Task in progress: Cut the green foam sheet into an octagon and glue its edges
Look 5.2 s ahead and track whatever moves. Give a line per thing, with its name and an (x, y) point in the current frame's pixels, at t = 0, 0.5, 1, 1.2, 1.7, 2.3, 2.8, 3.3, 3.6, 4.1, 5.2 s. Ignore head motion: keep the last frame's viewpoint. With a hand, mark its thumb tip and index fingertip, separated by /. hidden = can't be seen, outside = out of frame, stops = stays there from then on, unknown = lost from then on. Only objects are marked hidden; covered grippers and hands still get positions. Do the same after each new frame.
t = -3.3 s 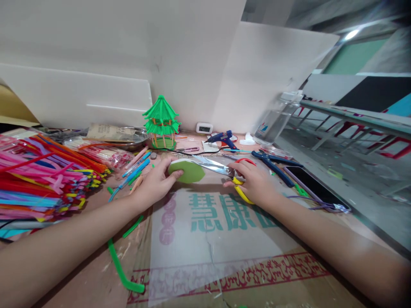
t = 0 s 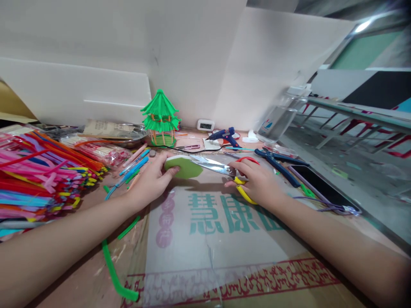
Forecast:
left hand: (178, 167)/(179, 162) (180, 170)/(182, 166) (180, 170)/(182, 166) (181, 169)/(182, 166) (179, 169)/(181, 165) (179, 172)/(184, 165) (179, 172)/(183, 166) (180, 169)/(182, 164) (180, 172)/(185, 167) (180, 174)/(185, 169) (180, 170)/(182, 165)

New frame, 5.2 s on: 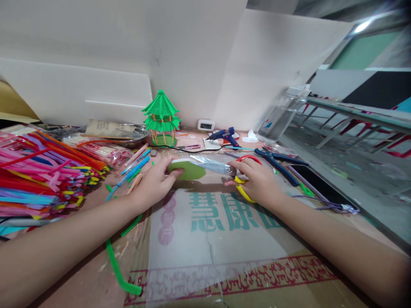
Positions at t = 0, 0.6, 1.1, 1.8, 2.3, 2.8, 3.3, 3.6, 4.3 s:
green foam octagon: (187, 169) (186, 172) (187, 172) (185, 168) (184, 164) (181, 161) (174, 160) (175, 160) (171, 159)
red and yellow scissors: (231, 171) (231, 170) (232, 169) (232, 169) (233, 172) (240, 160) (243, 172) (245, 180) (245, 180)
left hand: (181, 169)/(183, 165) (183, 169)/(183, 167) (183, 170)/(183, 167) (180, 168)/(182, 163) (177, 167)/(180, 163) (179, 160)/(175, 156) (175, 158)/(172, 154) (175, 159)/(173, 156) (171, 158)/(170, 152)
right hand: (227, 179)/(229, 168) (227, 179)/(230, 166) (229, 178)/(232, 165) (226, 180)/(229, 167) (225, 182)/(229, 167) (232, 169)/(236, 159) unknown

